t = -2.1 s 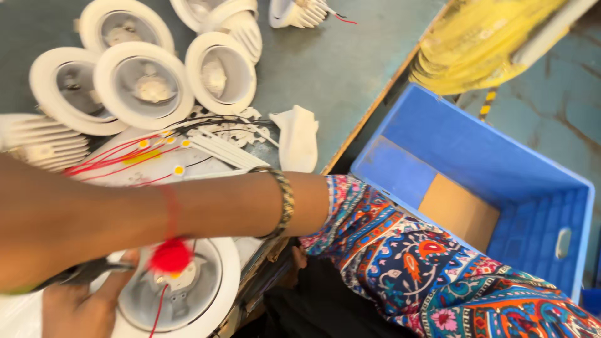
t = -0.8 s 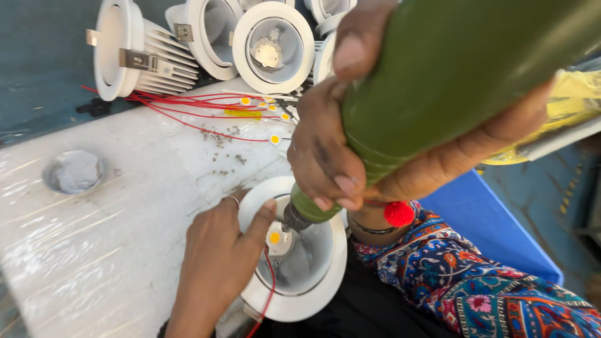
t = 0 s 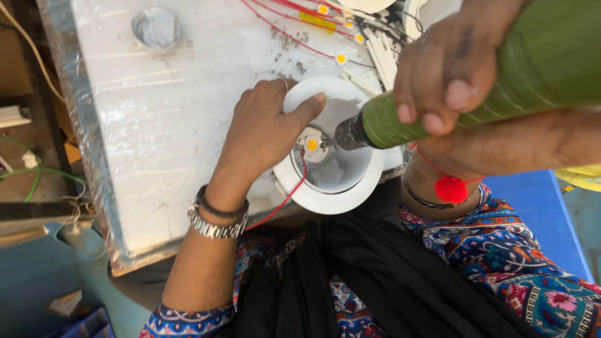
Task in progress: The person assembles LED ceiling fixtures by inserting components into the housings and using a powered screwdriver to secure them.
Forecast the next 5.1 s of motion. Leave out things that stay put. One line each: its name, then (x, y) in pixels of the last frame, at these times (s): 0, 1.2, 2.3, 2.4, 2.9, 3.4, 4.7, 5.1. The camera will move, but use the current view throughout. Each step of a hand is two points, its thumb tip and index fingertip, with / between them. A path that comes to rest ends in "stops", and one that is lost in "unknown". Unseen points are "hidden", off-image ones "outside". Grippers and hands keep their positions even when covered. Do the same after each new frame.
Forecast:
green powered screwdriver: (498, 80) (457, 80) (396, 43) hidden hidden hidden hidden hidden
white downlight housing with wires: (327, 146) (329, 148) (314, 147) (310, 149) (326, 132) (325, 135) stops
left hand: (320, 97)/(306, 100) (320, 98)/(296, 111) (299, 110)/(287, 107) (293, 113)/(280, 108) (298, 130)/(272, 110) (300, 129)/(280, 106) stops
right hand: (562, 82)/(473, 94) (541, 122)/(385, 58) (415, 10)/outside (392, 80)/(383, 55) (309, 153)/(316, 120) (386, 169)/(377, 163) (324, 150)/(326, 145) (319, 163)/(319, 156)

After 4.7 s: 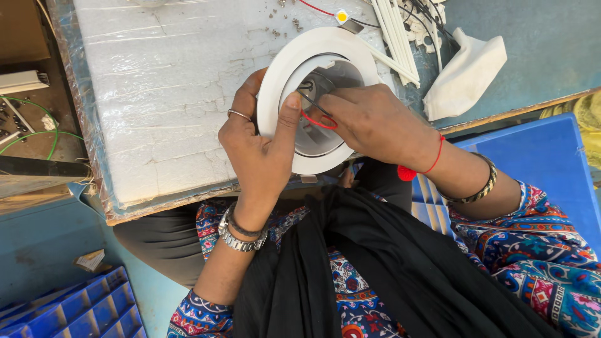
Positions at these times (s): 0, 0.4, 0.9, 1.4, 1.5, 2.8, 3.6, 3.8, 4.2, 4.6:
white downlight housing with wires: (317, 100) (318, 100) (317, 98) (317, 96) (318, 96) (315, 63) (288, 43) (302, 46) (299, 54) (305, 63)
left hand: (294, 96)/(273, 71) (296, 98)/(274, 72) (293, 95)/(272, 70) (291, 83)/(274, 63) (292, 81)/(276, 64) (288, 22)/(273, 5) (248, 6)/outside (270, 2)/outside (265, 11)/outside (269, 29)/(265, 10)
right hand: (325, 120)/(327, 114) (318, 132)/(318, 125) (314, 119)/(313, 109) (308, 124)/(312, 119) (310, 127)/(312, 118) (322, 98)/(314, 95) (361, 77)/(360, 80) (297, 133)/(296, 138) (312, 223)/(320, 229) (338, 203)/(335, 193)

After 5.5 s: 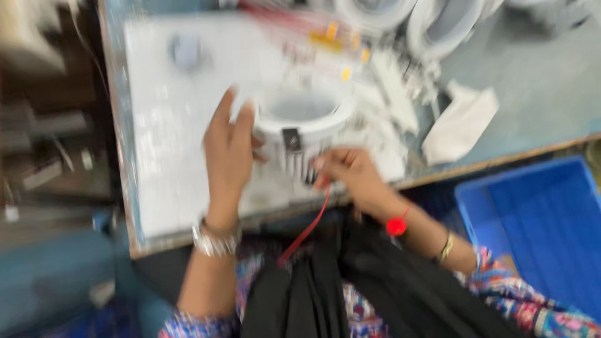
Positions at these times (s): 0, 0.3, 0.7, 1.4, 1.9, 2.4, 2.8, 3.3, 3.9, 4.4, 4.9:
white downlight housing with wires: (299, 130) (288, 122) (290, 122) (286, 126) (281, 113) (277, 113) (273, 113) (278, 117) (283, 118) (280, 122) (275, 119)
bundle of white sleeve tubes: (393, 89) (393, 89) (393, 89) (393, 89) (393, 89) (386, 89) (384, 81) (371, 88) (363, 73) (439, 83) (443, 77)
left hand: (250, 107)/(241, 88) (307, 160)/(306, 171) (326, 167)/(335, 172) (325, 173)/(330, 175) (320, 175)/(333, 174) (320, 174)/(326, 175) (322, 174)/(327, 177) (324, 178)/(327, 177) (328, 180)/(331, 177) (330, 182)/(332, 185) (324, 180)/(325, 179)
right hand: (320, 164)/(317, 174) (316, 160)/(308, 167) (338, 188)/(331, 189) (385, 154)/(381, 153) (396, 70)/(400, 70) (382, 73)/(383, 67) (362, 102)/(376, 63) (367, 107)/(371, 73) (368, 98)/(363, 67) (414, 80)/(419, 68) (424, 65)/(411, 84)

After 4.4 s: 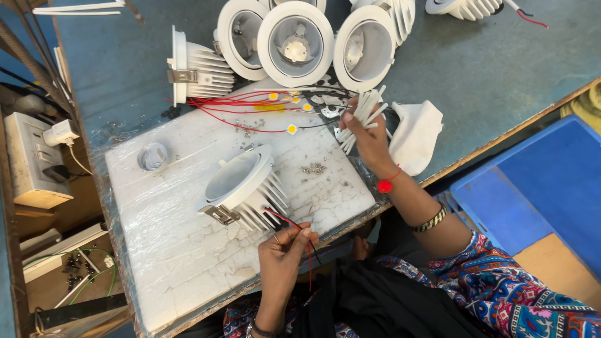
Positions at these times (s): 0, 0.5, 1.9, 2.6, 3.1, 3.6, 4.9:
white downlight housing with wires: (246, 190) (240, 189) (230, 186) stops
bundle of white sleeve tubes: (362, 117) (370, 107) (374, 139) (368, 93) (367, 90) (384, 117) (345, 121)
white cloth: (414, 136) (414, 136) (414, 136) (395, 136) (435, 82) (457, 80) (457, 80)
left hand: (307, 231)/(312, 232) (301, 230)/(305, 227) (364, 174)/(352, 172) (380, 92)/(373, 116) (390, 97)/(369, 121) (401, 125)/(383, 137) (359, 108)/(357, 115)
right hand: (348, 113)/(350, 100) (352, 97)/(349, 115) (338, 148)/(339, 144) (393, 138)/(404, 103) (457, 80)/(454, 62) (411, 104)/(406, 77) (428, 53)/(422, 39)

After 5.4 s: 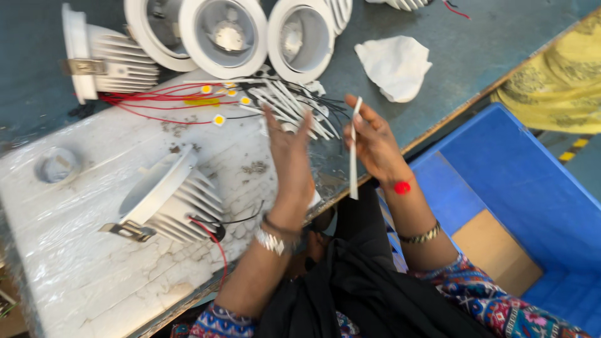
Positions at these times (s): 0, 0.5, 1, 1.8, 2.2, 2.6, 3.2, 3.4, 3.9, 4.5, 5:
white downlight housing with wires: (171, 199) (171, 199) (171, 199) (158, 225) (160, 224) (162, 226) (161, 226) (159, 226) (173, 221) (172, 217) (188, 205)
single white sleeve tube: (354, 147) (315, 211) (305, 230) (301, 240) (295, 248) (292, 242) (291, 237) (288, 238) (319, 217) (234, 231) (256, 227)
left hand: (309, 111)/(267, 100) (208, 292)/(220, 274) (201, 257)/(228, 236) (213, 266)/(215, 257) (222, 257)/(214, 250) (237, 258)/(230, 252) (240, 258)/(232, 252) (242, 256)/(236, 249) (206, 220)/(238, 184) (108, 279)/(90, 270) (198, 214)/(179, 242)
right hand: (356, 118)/(347, 101) (302, 189)/(288, 187) (290, 209)/(279, 207) (286, 226)/(276, 225) (280, 238)/(273, 238) (280, 238)/(273, 237) (284, 242)/(278, 234) (285, 244)/(280, 235) (283, 226)/(282, 219) (198, 260)/(191, 254) (226, 242)/(224, 234)

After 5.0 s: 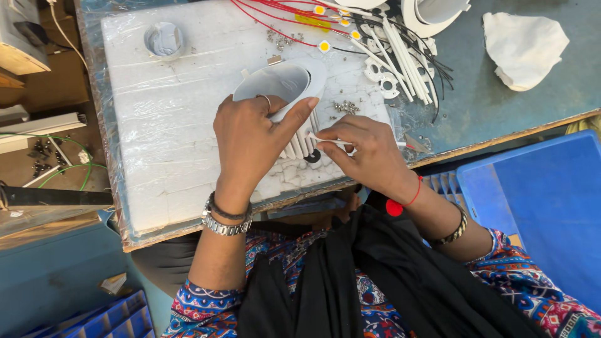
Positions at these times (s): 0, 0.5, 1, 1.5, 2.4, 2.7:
white downlight housing with wires: (282, 103) (292, 101) (296, 100) (297, 99) (290, 98) (290, 98)
single white sleeve tube: (355, 143) (380, 125) (382, 121) (377, 132) (379, 129) (370, 135)
left hand: (315, 105)/(279, 128) (331, 109)/(294, 122) (341, 104)/(301, 111) (344, 101)/(305, 114) (344, 99)/(301, 119) (345, 101)/(302, 125)
right hand: (319, 146)/(320, 138) (335, 137)/(328, 134) (334, 131)/(335, 128) (332, 134)/(337, 130) stops

